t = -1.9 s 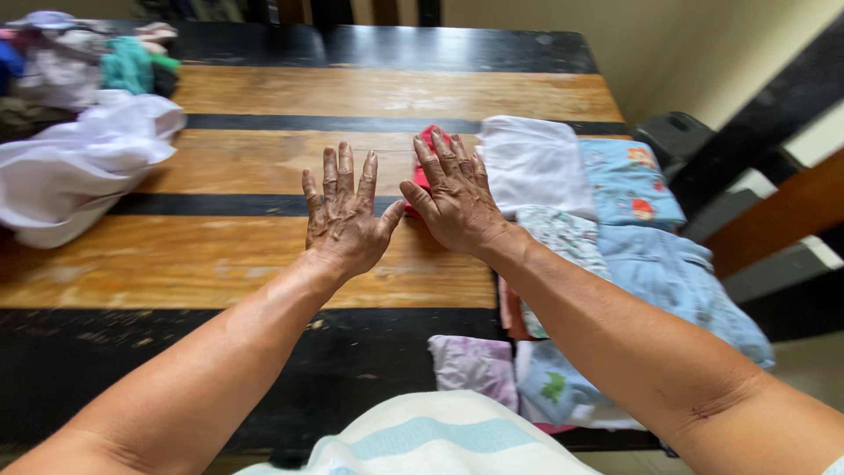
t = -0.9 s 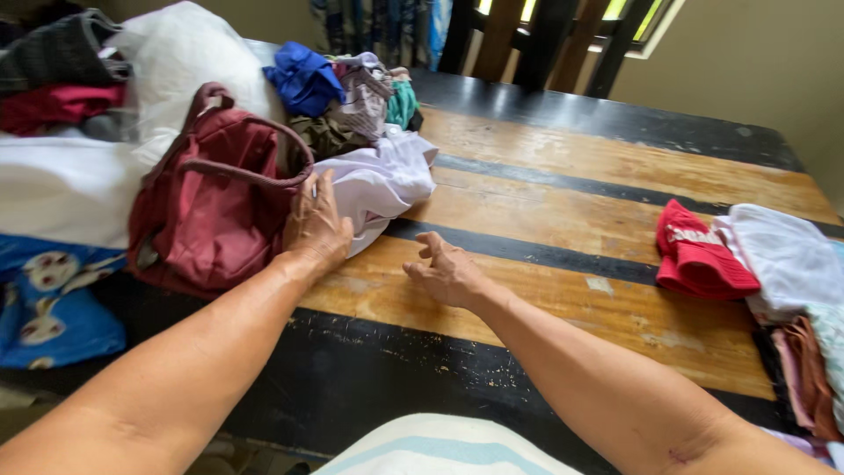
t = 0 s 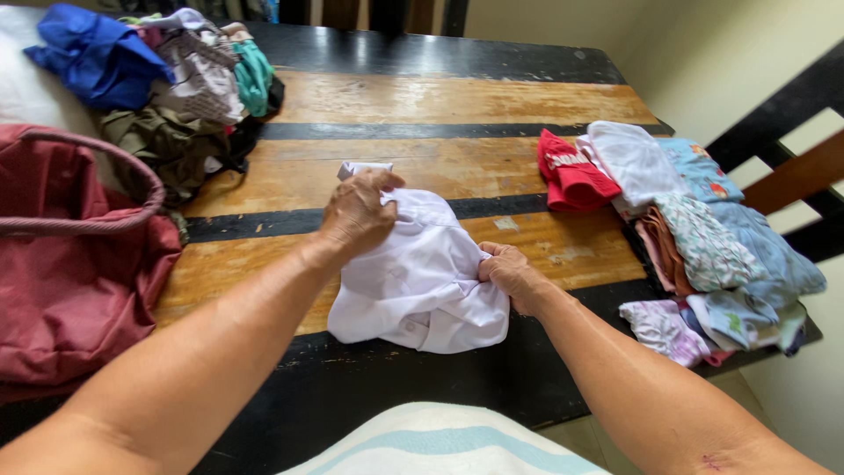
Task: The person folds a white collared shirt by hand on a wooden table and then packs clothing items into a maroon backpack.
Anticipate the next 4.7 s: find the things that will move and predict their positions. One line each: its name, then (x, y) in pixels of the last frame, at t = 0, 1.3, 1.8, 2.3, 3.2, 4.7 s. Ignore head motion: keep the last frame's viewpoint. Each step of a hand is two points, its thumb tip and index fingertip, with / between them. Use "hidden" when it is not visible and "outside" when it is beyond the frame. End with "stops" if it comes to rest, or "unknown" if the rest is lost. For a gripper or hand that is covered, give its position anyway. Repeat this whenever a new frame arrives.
white collared shirt: (419, 274) (556, 266) (553, 276) (544, 264) (628, 264) (457, 247)
left hand: (394, 204)/(404, 185) (424, 217)/(418, 216) (366, 270)/(350, 222) (415, 253)/(421, 230) (522, 188)/(531, 200) (292, 192)/(314, 193)
right hand: (478, 278)/(461, 261) (546, 240)/(544, 244) (552, 216)/(569, 182) (500, 249)/(490, 243) (603, 286)/(606, 267) (536, 176)/(525, 173)

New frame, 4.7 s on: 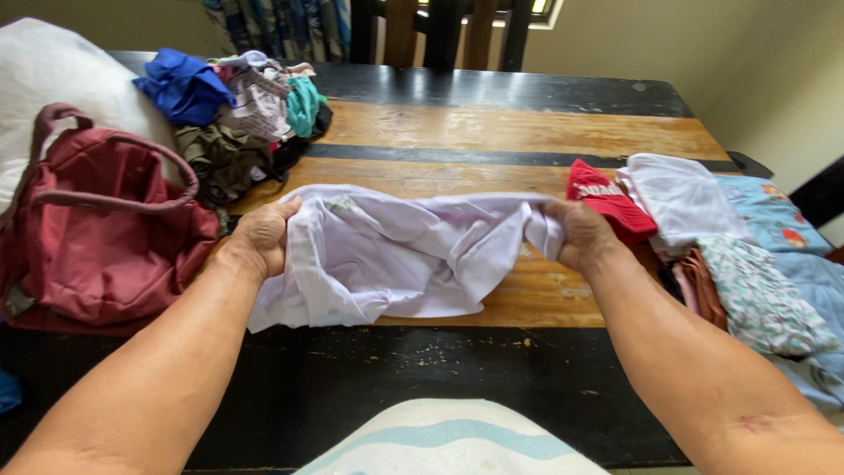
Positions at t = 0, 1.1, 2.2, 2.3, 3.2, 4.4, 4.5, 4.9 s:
white collared shirt: (396, 253) (412, 250) (403, 255) (404, 256) (422, 261) (407, 270) (409, 269) (416, 261)
left hand: (303, 198)/(324, 201) (377, 251)/(385, 256) (342, 292)/(336, 260) (359, 297)/(354, 273) (382, 339)/(393, 305) (229, 317)/(276, 299) (227, 312)/(276, 299) (269, 320)/(286, 301)
right hand: (546, 203)/(536, 200) (510, 253)/(486, 259) (538, 301)/(542, 309) (520, 319)/(527, 333) (629, 315)/(626, 309) (547, 356)/(543, 342) (557, 341)/(553, 335) (575, 325)/(568, 313)

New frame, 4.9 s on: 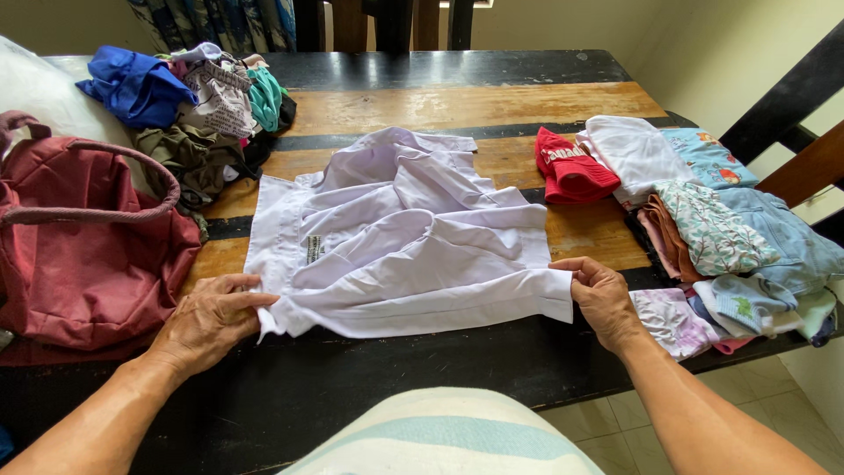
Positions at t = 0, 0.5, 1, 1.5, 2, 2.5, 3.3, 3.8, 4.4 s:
white collared shirt: (402, 240) (399, 244) (395, 243) (391, 242) (392, 239) (390, 241) (384, 236) (382, 236) (389, 241)
small pink and purple patterned sock bundle: hidden (473, 303) (473, 303) (473, 303) (473, 303) (477, 301) (575, 268) stops
left hand: (259, 322)/(274, 300) (236, 250)/(247, 254) (257, 266)/(235, 266) (279, 288)/(249, 304) (302, 268)/(255, 253) (372, 320)/(371, 300) (405, 311)/(409, 233) (359, 292)/(365, 287) (342, 311)/(334, 269)
right hand: (558, 278)/(551, 268) (561, 236)/(551, 248) (551, 268)/(573, 256) (519, 306)/(520, 299) (538, 248)/(539, 245) (494, 299)/(494, 288) (573, 292)/(569, 274) (452, 303)/(458, 287) (474, 257)/(480, 272)

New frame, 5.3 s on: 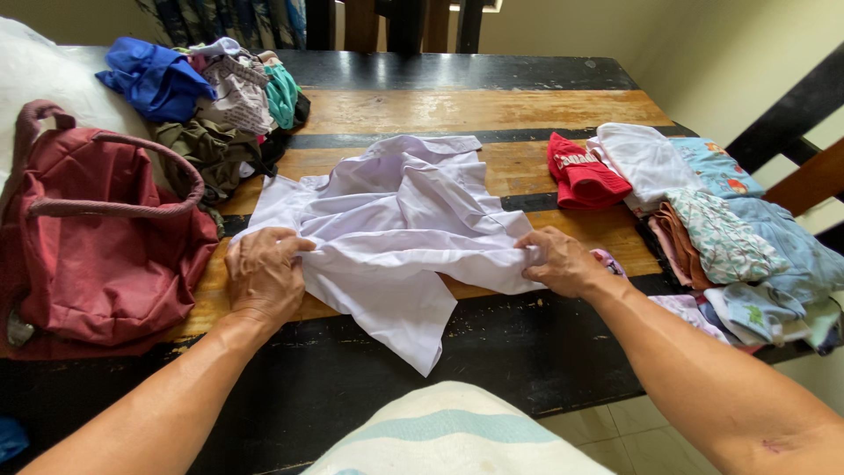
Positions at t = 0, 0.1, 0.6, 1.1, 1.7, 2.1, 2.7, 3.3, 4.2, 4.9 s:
white collared shirt: (396, 237) (399, 236) (395, 241) (383, 260) (399, 257) (416, 267) (423, 273) (418, 273) (425, 269) (429, 285)
left hand: (301, 258)/(312, 251) (298, 263)/(292, 244) (297, 266)/(237, 250) (258, 289)/(195, 254) (364, 263)/(353, 224) (384, 282)/(369, 238) (344, 205)/(341, 190) (326, 193)/(323, 184) (308, 177)/(310, 175) (339, 211)/(335, 198)
right hand: (526, 269)/(522, 242) (526, 272)/(530, 256) (556, 257)/(563, 251) (553, 263)/(545, 252) (486, 277)/(492, 243) (510, 306)/(524, 269) (505, 205)/(511, 184) (508, 180)/(517, 177) (558, 167)/(558, 162) (526, 201)/(525, 184)

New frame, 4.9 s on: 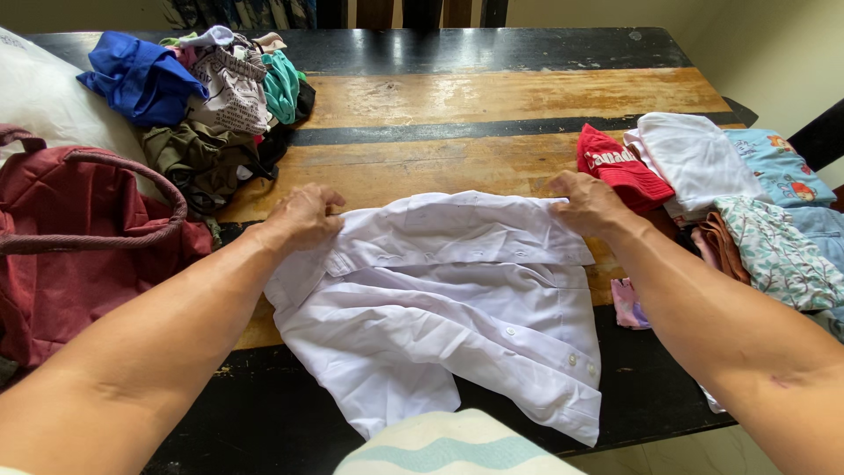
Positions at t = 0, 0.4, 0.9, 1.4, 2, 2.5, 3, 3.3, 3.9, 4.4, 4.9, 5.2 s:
white collared shirt: (442, 301) (436, 303) (443, 284) (439, 308) (410, 261) (437, 269) (435, 268) (427, 257) (419, 257) (406, 267) (409, 274) (401, 275)
left hand: (345, 222)/(341, 206) (341, 235)/(328, 229) (330, 229)/(332, 209) (359, 257)/(359, 233) (310, 177)/(293, 137) (361, 204)/(348, 176) (420, 207)/(423, 176) (399, 204)/(394, 175) (393, 200)/(388, 172) (347, 283)/(336, 272) (341, 290)/(331, 276) (333, 282)/(328, 281)
right hand: (552, 209)/(552, 187) (554, 220)/(565, 210) (585, 218)/(582, 209) (497, 168)/(505, 173) (439, 149)/(446, 129) (576, 190)/(591, 183) (535, 260)/(541, 236) (527, 214)/(541, 197) (540, 189)/(557, 185) (533, 193)/(549, 200) (563, 163)/(556, 171) (561, 223)/(552, 224)

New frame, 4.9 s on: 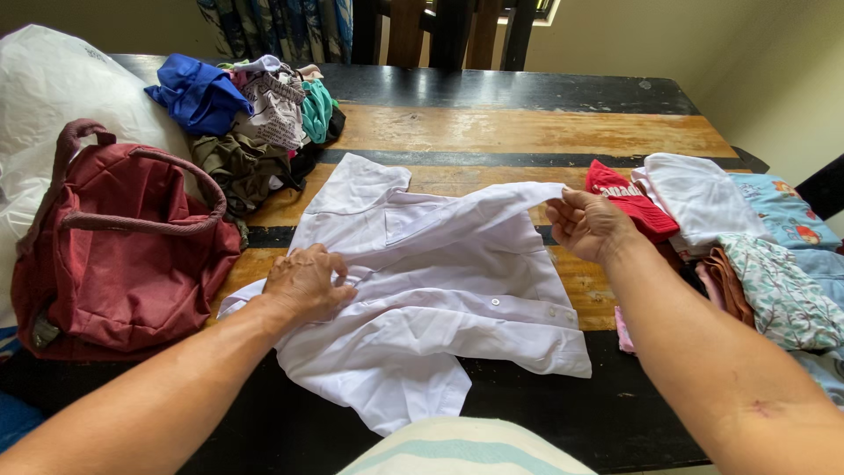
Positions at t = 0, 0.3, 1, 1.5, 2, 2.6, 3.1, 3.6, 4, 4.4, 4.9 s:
white collared shirt: (415, 284) (408, 284) (419, 289) (421, 291) (416, 285) (415, 287) (422, 283) (423, 273) (433, 257) (426, 250) (414, 260)
left hand: (351, 293)/(342, 279) (344, 285)/(340, 284) (357, 289)/(349, 278) (343, 254)/(331, 252) (338, 293)/(334, 283) (355, 272)/(334, 272) (375, 225)/(375, 216) (418, 214)/(410, 182) (436, 196)/(429, 164) (419, 217)/(403, 179) (370, 235)/(354, 198)
right hand: (568, 190)/(561, 197) (565, 247)/(556, 247) (578, 263)/(555, 264) (577, 259)/(564, 258) (569, 266)/(560, 265) (580, 271)/(580, 265) (528, 219)/(533, 196) (524, 202)/(536, 199) (540, 184)/(554, 172) (500, 207)/(513, 181) (490, 215)/(503, 189)

